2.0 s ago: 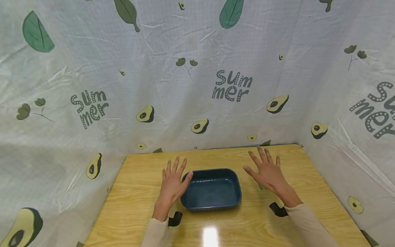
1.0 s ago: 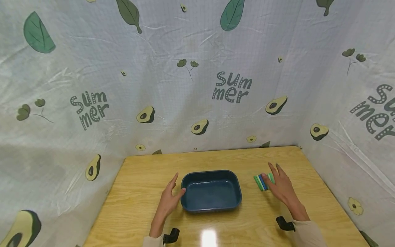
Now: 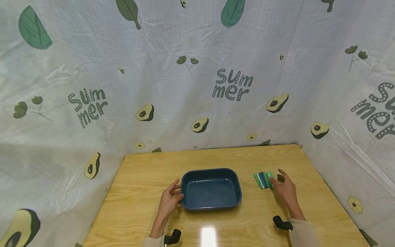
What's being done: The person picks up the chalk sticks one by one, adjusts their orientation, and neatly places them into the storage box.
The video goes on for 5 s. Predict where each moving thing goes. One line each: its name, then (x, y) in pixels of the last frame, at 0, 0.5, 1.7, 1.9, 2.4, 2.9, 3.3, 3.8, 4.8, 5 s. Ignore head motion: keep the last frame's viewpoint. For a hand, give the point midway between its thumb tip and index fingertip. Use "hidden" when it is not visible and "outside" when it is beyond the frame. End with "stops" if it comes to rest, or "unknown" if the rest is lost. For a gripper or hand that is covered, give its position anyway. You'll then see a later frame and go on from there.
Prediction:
green chalk stick: (272, 177) (272, 177) (272, 176) (272, 176) (276, 174) (273, 170) (267, 168) (255, 168) (227, 172) (220, 175)
right hand: (273, 173) (274, 176) (272, 176) (273, 176) (275, 176) (270, 170) (266, 166) (254, 165) (225, 169) (218, 171)

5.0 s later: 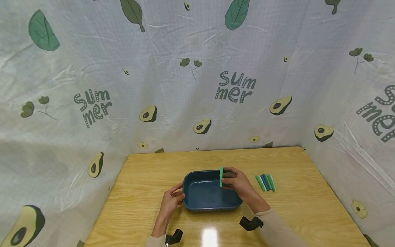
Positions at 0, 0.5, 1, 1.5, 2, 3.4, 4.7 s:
green chalk stick: (221, 177) (208, 182) (200, 188) (196, 191) (190, 196) stops
right hand: (220, 173) (207, 180) (199, 186) (194, 189) (195, 188) (233, 169) (272, 171)

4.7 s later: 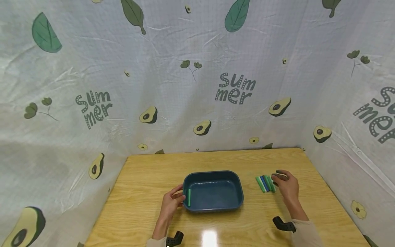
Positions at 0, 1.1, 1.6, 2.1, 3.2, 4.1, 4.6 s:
light green chalk stick: (272, 183) (272, 183) (272, 183) (272, 182) (273, 181) (273, 172) (265, 173)
right hand: (272, 172) (275, 182) (275, 184) (273, 184) (274, 183) (272, 174) (264, 171)

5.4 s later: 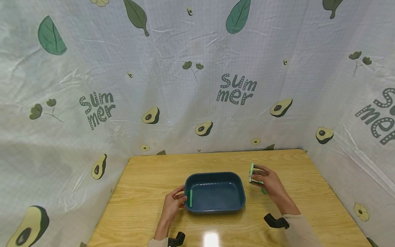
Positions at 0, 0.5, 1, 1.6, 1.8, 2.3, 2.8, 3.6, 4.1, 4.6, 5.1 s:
light green chalk stick: (251, 173) (239, 174) (226, 177) (210, 184) (207, 186) (199, 194) (198, 196) (194, 200) stops
right hand: (250, 170) (238, 171) (225, 174) (209, 181) (205, 184) (198, 191) (197, 194) (202, 185) (217, 180) (238, 175) (257, 173)

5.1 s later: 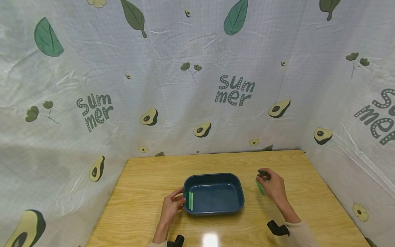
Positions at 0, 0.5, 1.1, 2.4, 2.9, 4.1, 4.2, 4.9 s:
dark green chalk stick: (271, 186) (271, 186) (271, 186) (270, 184) (269, 183) (268, 178) (266, 177) (258, 174)
right hand: (255, 174) (267, 174) (272, 177) (271, 184) (270, 183) (266, 177) (265, 175) (258, 171)

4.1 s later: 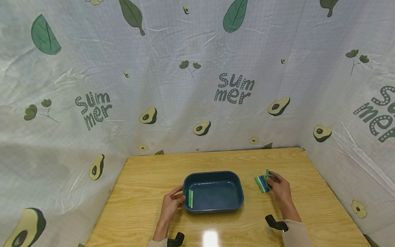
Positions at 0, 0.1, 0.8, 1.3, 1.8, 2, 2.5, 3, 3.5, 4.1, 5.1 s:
dark green chalk stick: (267, 176) (266, 176) (258, 173) (249, 172) (239, 173) (236, 173) (226, 174) (217, 178) (206, 186) (200, 193) (194, 198)
right hand: (266, 175) (265, 174) (258, 169) (249, 168) (239, 169) (235, 169) (226, 169) (215, 173) (206, 182) (199, 189) (199, 190)

